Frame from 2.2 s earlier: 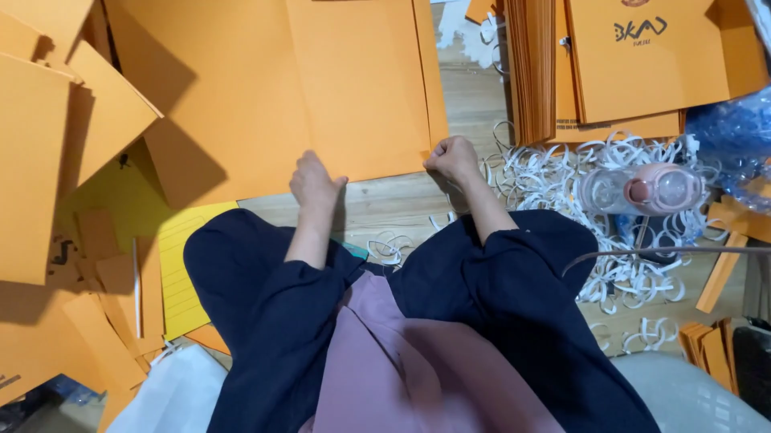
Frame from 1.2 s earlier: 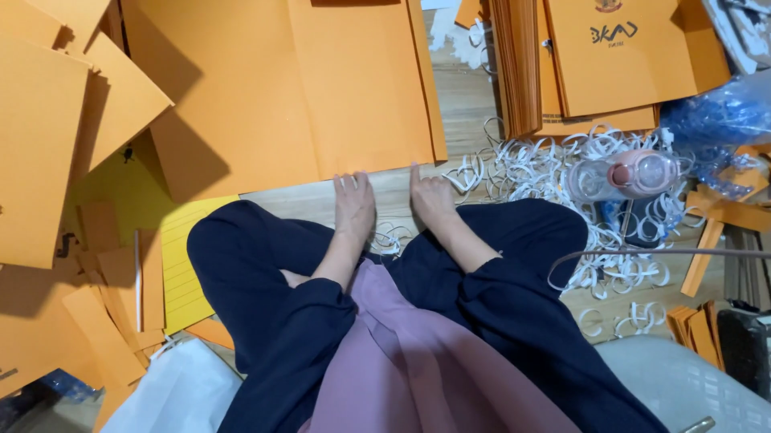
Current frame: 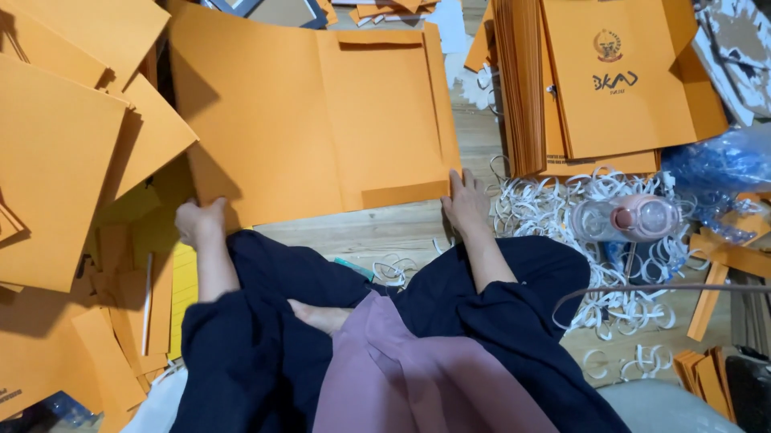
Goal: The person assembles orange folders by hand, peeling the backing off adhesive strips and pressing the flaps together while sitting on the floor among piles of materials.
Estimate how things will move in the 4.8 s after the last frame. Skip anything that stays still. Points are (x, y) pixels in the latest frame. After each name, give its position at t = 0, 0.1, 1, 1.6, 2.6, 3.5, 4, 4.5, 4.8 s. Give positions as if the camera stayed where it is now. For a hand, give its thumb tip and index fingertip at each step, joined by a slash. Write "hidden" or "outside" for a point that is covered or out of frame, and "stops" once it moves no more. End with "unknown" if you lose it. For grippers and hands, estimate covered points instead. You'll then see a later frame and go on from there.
orange printed folder: (325, 126) (336, 125) (366, 131) (363, 120) (363, 120) (364, 138) (417, 138) (368, 133) (357, 150)
left hand: (228, 197)/(199, 199) (250, 197)/(235, 196) (342, 179)/(326, 148) (353, 160)/(337, 125) (384, 180)/(381, 145) (336, 201)/(298, 191) (365, 158)/(364, 160) (429, 84)/(390, 1) (392, 210)/(382, 172)
right hand: (442, 198)/(452, 173) (450, 196)/(464, 175) (459, 183)/(450, 177) (397, 157)/(411, 128) (397, 156)/(410, 123) (401, 219)/(424, 186) (458, 144)/(529, 117) (474, 148)/(470, 148) (426, 169)/(427, 168)

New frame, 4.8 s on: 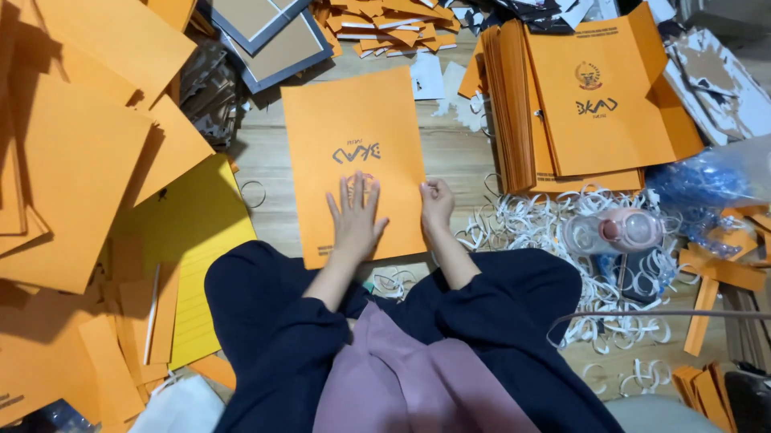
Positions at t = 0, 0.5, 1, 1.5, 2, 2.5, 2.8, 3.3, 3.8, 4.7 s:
orange printed folder: (355, 166) (354, 161) (354, 161) (354, 161) (355, 157) (350, 138) (44, 30) outside outside hidden
left hand: (387, 219)/(378, 185) (391, 218)/(383, 186) (390, 215)/(382, 181) (390, 216)/(382, 182) (320, 218)/(287, 213) (314, 190)/(304, 177) outside outside unknown
right hand: (419, 184)/(420, 183) (411, 188)/(425, 189) (410, 106)/(424, 105) (418, 179)/(425, 177) (419, 243)/(426, 242) (417, 241)/(430, 241) (418, 232)/(432, 239) (415, 230)/(429, 239) (413, 238)/(423, 241) (555, 142)/(565, 142)

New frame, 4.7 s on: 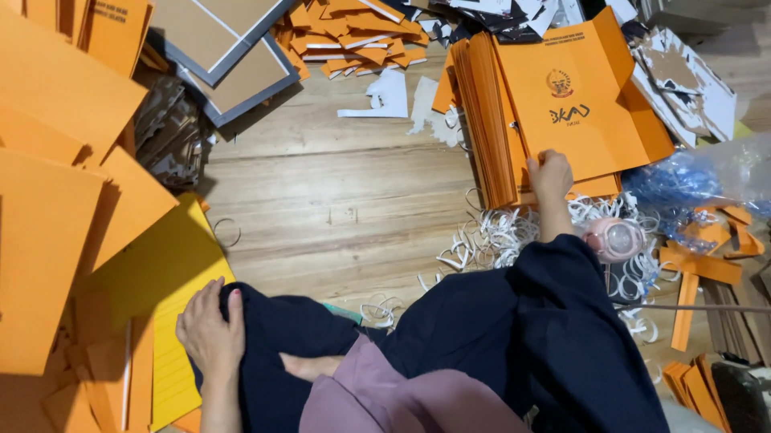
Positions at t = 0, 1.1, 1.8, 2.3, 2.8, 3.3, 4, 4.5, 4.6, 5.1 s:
orange printed folder: (571, 103) (573, 103) (363, 97) (347, 206) (349, 185) (337, 192) (391, 178) (419, 176) stops
left hand: (234, 296)/(217, 281) (235, 286)/(229, 283) (230, 240)/(291, 225) (281, 245)/(276, 240) (266, 233)/(273, 245) (285, 243)/(282, 227) (290, 252)/(274, 214) (317, 231)/(313, 208) (314, 223)/(311, 196) (298, 150)/(292, 125)
right hand: (532, 156)/(541, 155) (557, 158)/(555, 160) (476, 204)/(447, 194) (406, 238)/(416, 240) (408, 220)/(416, 201) (294, 286)/(315, 240) (502, 201)/(521, 166) (376, 227)/(382, 197) (376, 227)/(383, 196) (376, 222)/(382, 190)

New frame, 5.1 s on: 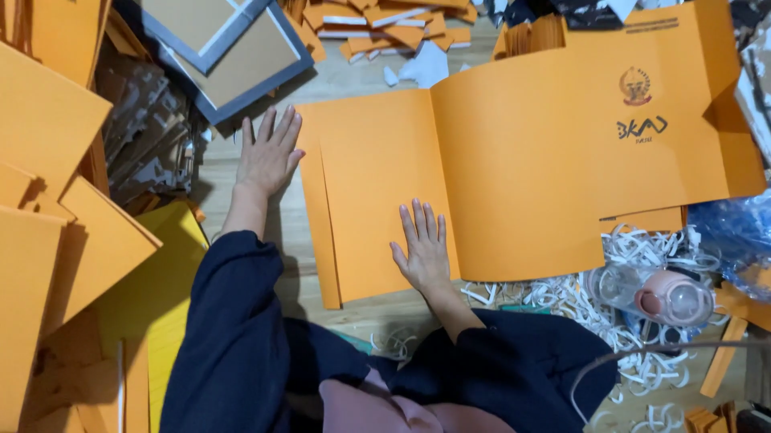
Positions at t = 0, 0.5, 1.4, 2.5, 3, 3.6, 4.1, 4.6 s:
orange adhesive paper strip: (134, 385) (134, 385) (134, 385) (134, 385) (134, 385) (134, 385) (130, 368) (112, 377)
white adhesive backing strip: (120, 385) (120, 385) (120, 385) (120, 385) (120, 385) (120, 385) (122, 358) hidden
left hand: (306, 155)/(301, 122) (329, 296)/(328, 244) (328, 266)/(325, 259) (313, 287)/(320, 281) (315, 285)/(320, 279) (255, 285)/(240, 272) (127, 371)/(117, 377) (101, 382)/(100, 377)
right hand: (391, 245)/(401, 210) (392, 250)/(402, 215) (407, 310)/(405, 293) outside/(720, 388) outside (342, 313)/(362, 266) (378, 296)/(391, 248) (384, 282)/(395, 248)

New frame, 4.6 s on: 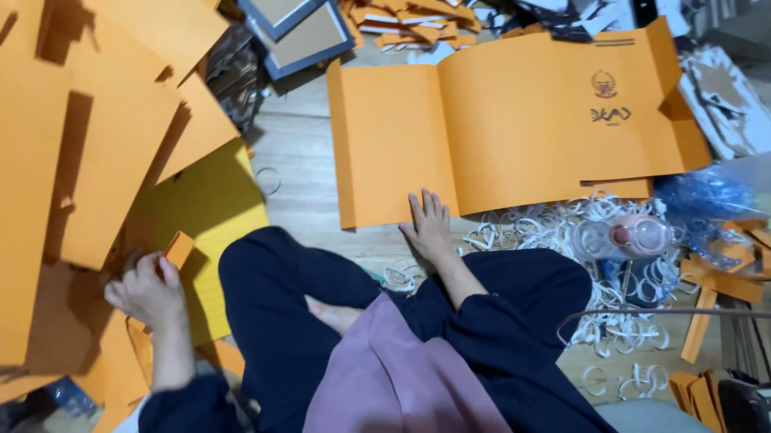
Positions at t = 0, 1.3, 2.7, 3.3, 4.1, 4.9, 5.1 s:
orange adhesive paper strip: (172, 259) (419, 199) (407, 209) (408, 207) (386, 192) (424, 179) (407, 200)
left hand: (163, 260)/(164, 254) (372, 219)/(372, 218) (375, 220)/(375, 221) (375, 220)/(375, 220) (363, 215)/(362, 217) (348, 215)/(354, 213) (349, 216)/(354, 215)
right hand: (402, 221)/(413, 191) (389, 221)/(393, 227) (387, 231)/(384, 228) (389, 228)/(389, 227) (502, 236)/(503, 220) (461, 191)/(466, 190) (443, 204)/(450, 205)

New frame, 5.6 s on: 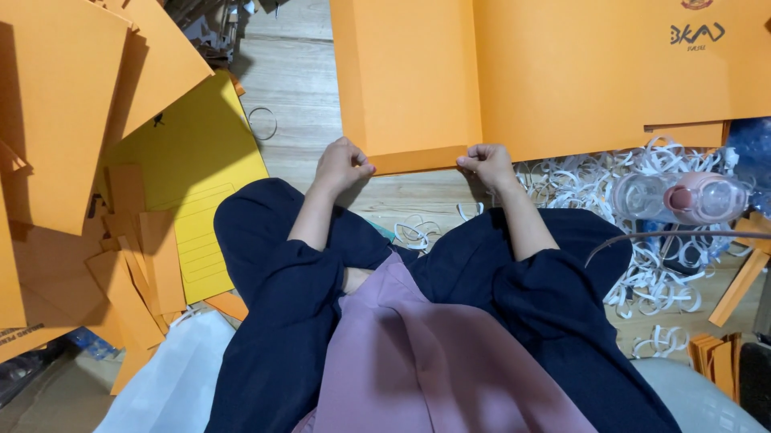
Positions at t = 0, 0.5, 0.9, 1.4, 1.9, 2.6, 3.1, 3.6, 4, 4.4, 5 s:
left hand: (373, 170)/(366, 171) (372, 173)/(363, 174) (371, 174)/(363, 174) (373, 174)/(364, 174) (373, 173)/(364, 174) (373, 173)/(366, 170) (372, 171)/(366, 159) (388, 173)/(381, 171) stops
right hand: (454, 162)/(464, 163) (453, 167)/(462, 167) (453, 165)/(462, 166) (454, 167)/(462, 167) (454, 167)/(463, 167) (454, 167)/(462, 166) (454, 166)/(464, 164) (399, 197)/(395, 176) (437, 192)/(440, 176) (453, 188)/(455, 174) (395, 204)/(392, 185)

